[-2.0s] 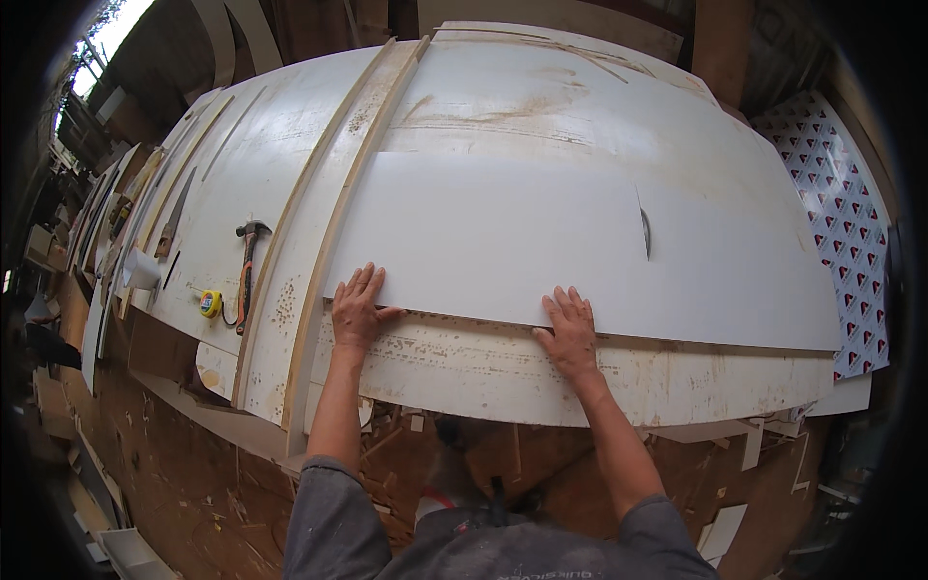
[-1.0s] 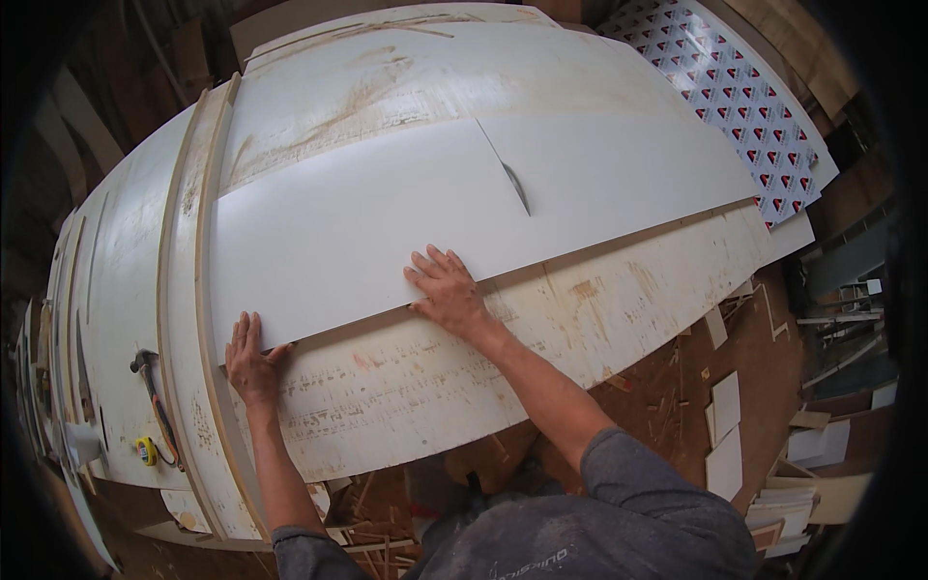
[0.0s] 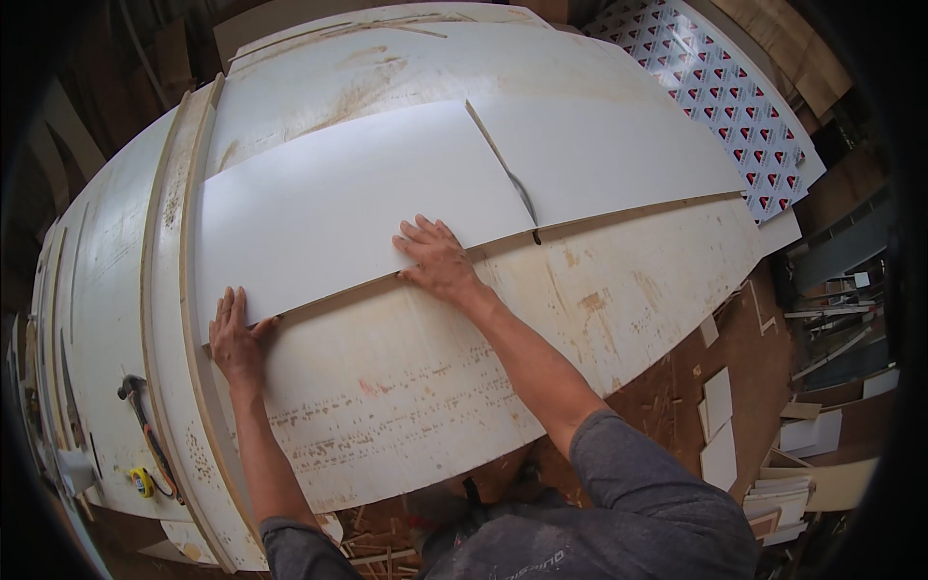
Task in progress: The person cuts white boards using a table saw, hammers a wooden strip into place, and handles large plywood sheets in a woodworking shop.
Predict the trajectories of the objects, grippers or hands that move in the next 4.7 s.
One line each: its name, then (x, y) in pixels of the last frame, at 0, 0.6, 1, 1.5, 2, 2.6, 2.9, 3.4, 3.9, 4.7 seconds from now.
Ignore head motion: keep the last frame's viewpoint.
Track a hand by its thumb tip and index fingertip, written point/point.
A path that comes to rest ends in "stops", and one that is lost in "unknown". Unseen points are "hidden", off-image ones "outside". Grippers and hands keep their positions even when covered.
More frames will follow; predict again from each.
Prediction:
short white board: (355, 203) (343, 170) (341, 144) (359, 128) (333, 133) (354, 157) (354, 156) (346, 239) (405, 461) (664, 513)
long white board: (626, 157) (574, 112) stops
left hand: (270, 321)/(239, 291) (267, 268)/(235, 242) (270, 223)/(239, 203) (263, 216)/(245, 203) (247, 226)/(239, 224) (235, 201)/(222, 187) (230, 203)/(220, 197) (214, 337)/(205, 337) (353, 539)/(355, 534) outside/(541, 538)
right hand: (403, 275)/(398, 238) (390, 222)/(385, 190) (382, 182)/(378, 156) (379, 179)/(385, 155) (331, 281)/(336, 249) (341, 267)/(352, 241) (336, 269)/(349, 248) (444, 340)/(455, 307) (598, 557)/(582, 524) outside

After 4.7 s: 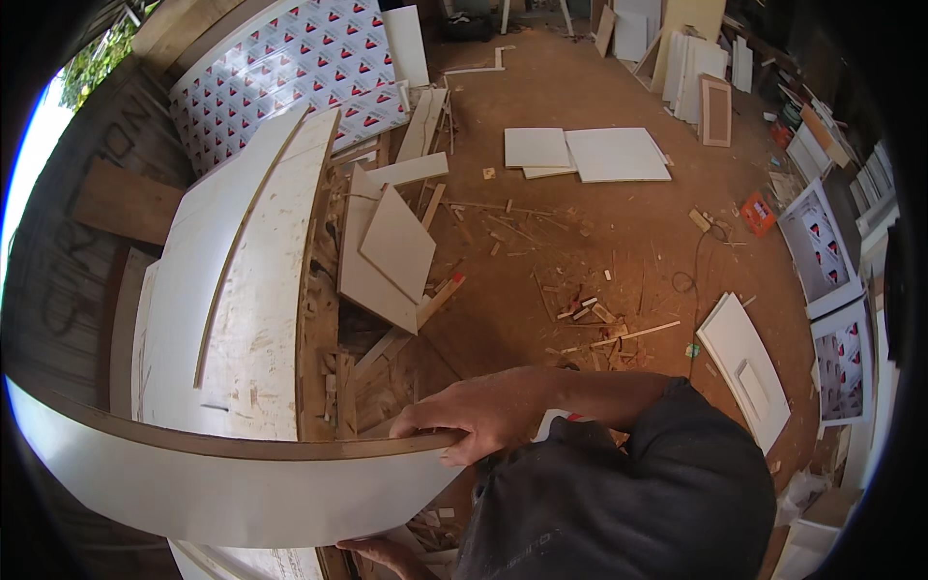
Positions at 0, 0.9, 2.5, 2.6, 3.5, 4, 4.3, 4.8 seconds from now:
short white board: (239, 490) (591, 211) (614, 136) stops
left hand: (336, 535)/(335, 517) (537, 180)/(523, 196) (582, 199)/(581, 211) (573, 186)/(573, 200) (568, 296)/(573, 296) (560, 263)/(563, 263) (510, 312)/(514, 320) (520, 331)/(524, 335)
right hand: (445, 467)/(406, 441) (648, 193)/(640, 199) (605, 170)/(608, 171) (602, 176)/(601, 177) (373, 262)/(375, 269) (325, 309)/(323, 314) (329, 308)/(325, 312) (356, 303)/(351, 308)

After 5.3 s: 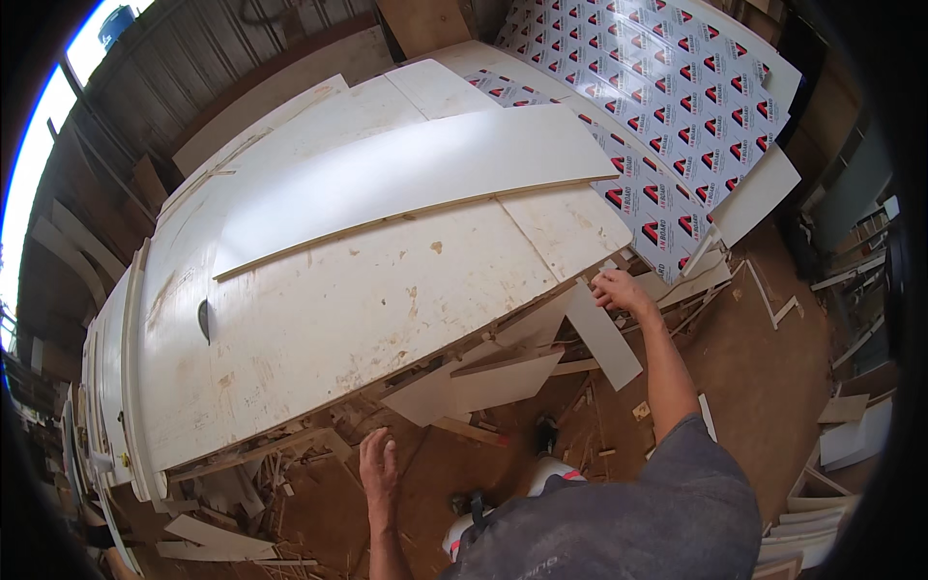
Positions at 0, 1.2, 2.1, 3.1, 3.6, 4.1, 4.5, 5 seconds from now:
long white board: (413, 171) (446, 189) (428, 233) (428, 233) (471, 243) (477, 259) (470, 290) (369, 249)
left hand: (393, 443)/(386, 430) (459, 340)/(439, 328) (353, 563)/(342, 552) outside (294, 513)/(299, 509) (403, 383)/(413, 382) (412, 366)/(424, 366) (308, 411)/(321, 412)
right hand: (597, 279)/(595, 287) (663, 224)/(665, 232) (641, 417)/(629, 427) (384, 476)/(393, 470) (631, 378)/(648, 372) (650, 402)/(654, 402) (645, 437)/(644, 434) (582, 380)/(588, 370)

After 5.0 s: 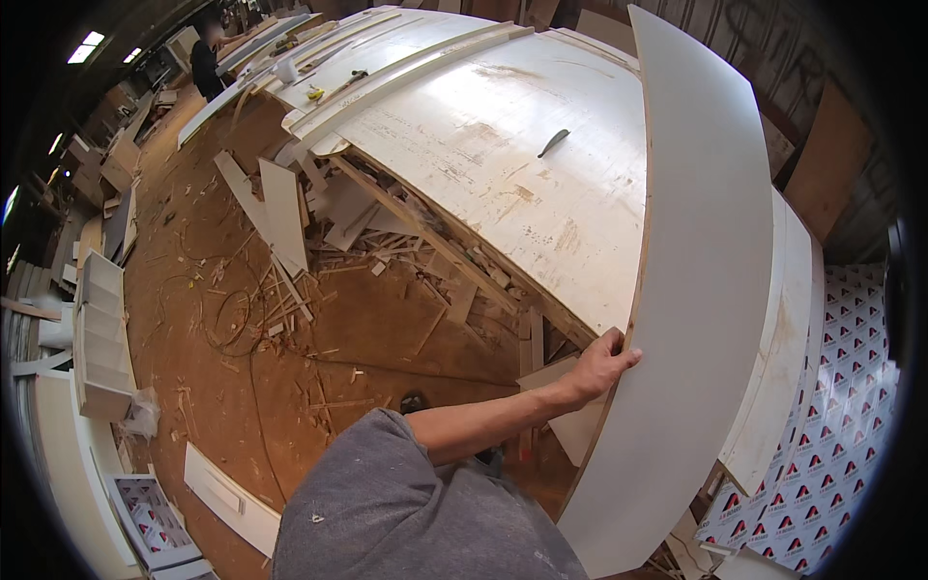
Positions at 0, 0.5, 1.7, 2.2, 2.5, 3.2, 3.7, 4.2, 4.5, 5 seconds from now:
long white board: (696, 290) (493, 167) (243, 173) (264, 158) (272, 149) (280, 143) (295, 139) (289, 135) (283, 128) (293, 129)
left hand: (639, 349)/(629, 353) (322, 241)/(343, 236) (247, 264)/(258, 256) (260, 229)/(271, 225) (262, 212)/(273, 209) (268, 200)/(278, 208) (238, 238)/(242, 248) (250, 218)/(253, 226) (265, 234)/(268, 245) (265, 219)/(268, 230)
right hand: (676, 520)/(673, 517) (733, 405)/(739, 395) (216, 95)/(220, 90) (216, 87)/(219, 84) (220, 76)/(224, 73) (227, 71)/(230, 68) (276, 59)/(279, 57) (279, 61)/(283, 57) (277, 59)/(279, 52) (293, 67)/(304, 58)

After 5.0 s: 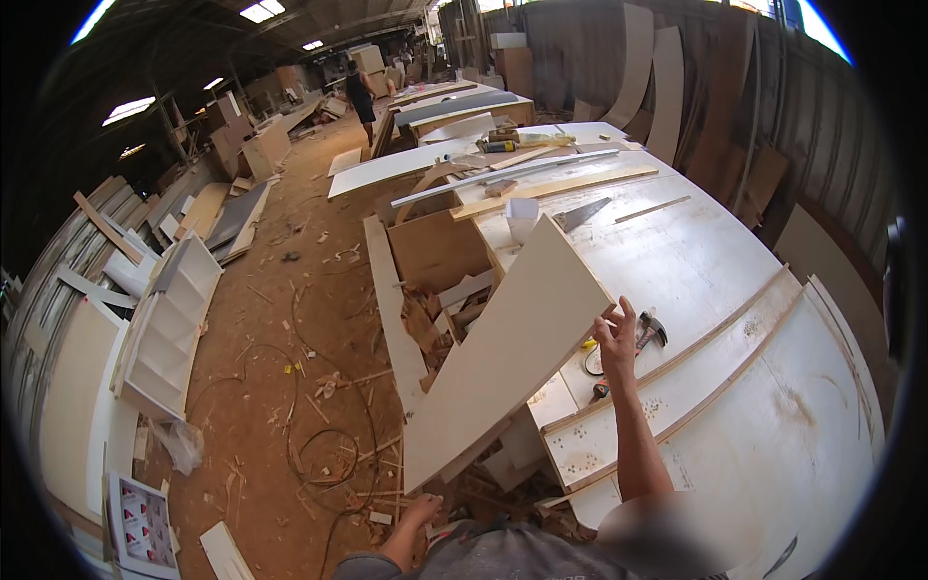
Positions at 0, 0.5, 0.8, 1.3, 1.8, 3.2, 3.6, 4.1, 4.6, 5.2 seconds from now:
left hand: (441, 497)/(439, 504) (424, 510)/(422, 519) (421, 504)/(420, 514) (428, 491)/(427, 501) (426, 495)/(424, 501) (425, 500)/(423, 509) (424, 501)/(423, 509) (423, 506)/(422, 511) stops
right hand: (599, 318)/(618, 299) (579, 321)/(583, 307) stops

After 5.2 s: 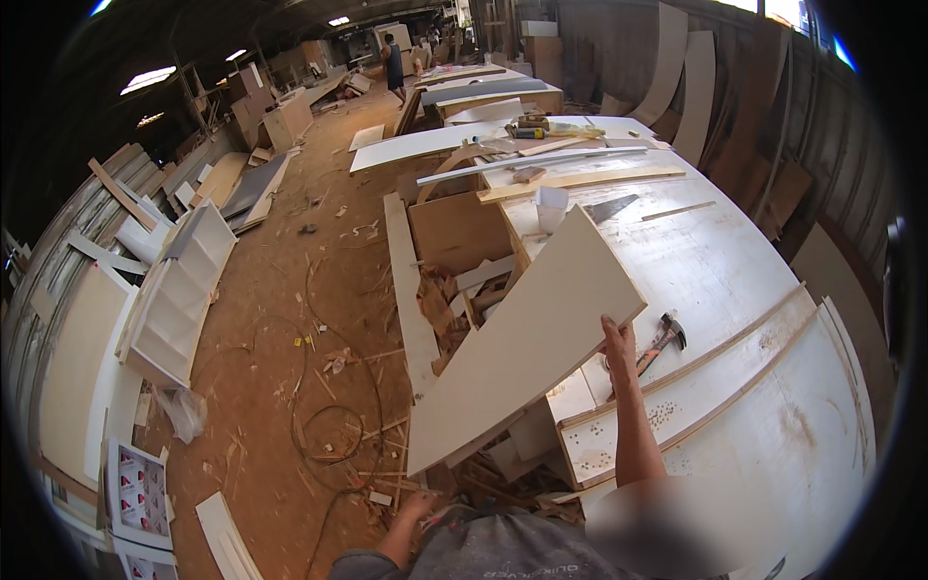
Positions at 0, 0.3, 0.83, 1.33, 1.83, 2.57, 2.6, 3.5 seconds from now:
yellow tape measure: hidden hidden (620, 335) hidden hidden (438, 429) (418, 441) (302, 524)
left hand: (435, 493)/(433, 498) (437, 492)/(435, 497) (422, 497)/(420, 501) (427, 494)/(425, 497) (411, 548)/(414, 560) (322, 570)/(327, 575) (322, 575)/(326, 579) outside
right hand: (606, 316)/(607, 307) (612, 315)/(611, 307) (610, 372)/(610, 363) (597, 339)/(602, 325) (642, 305)/(643, 302) (429, 421)/(427, 408) (406, 432)/(405, 419) (287, 516)/(294, 518)

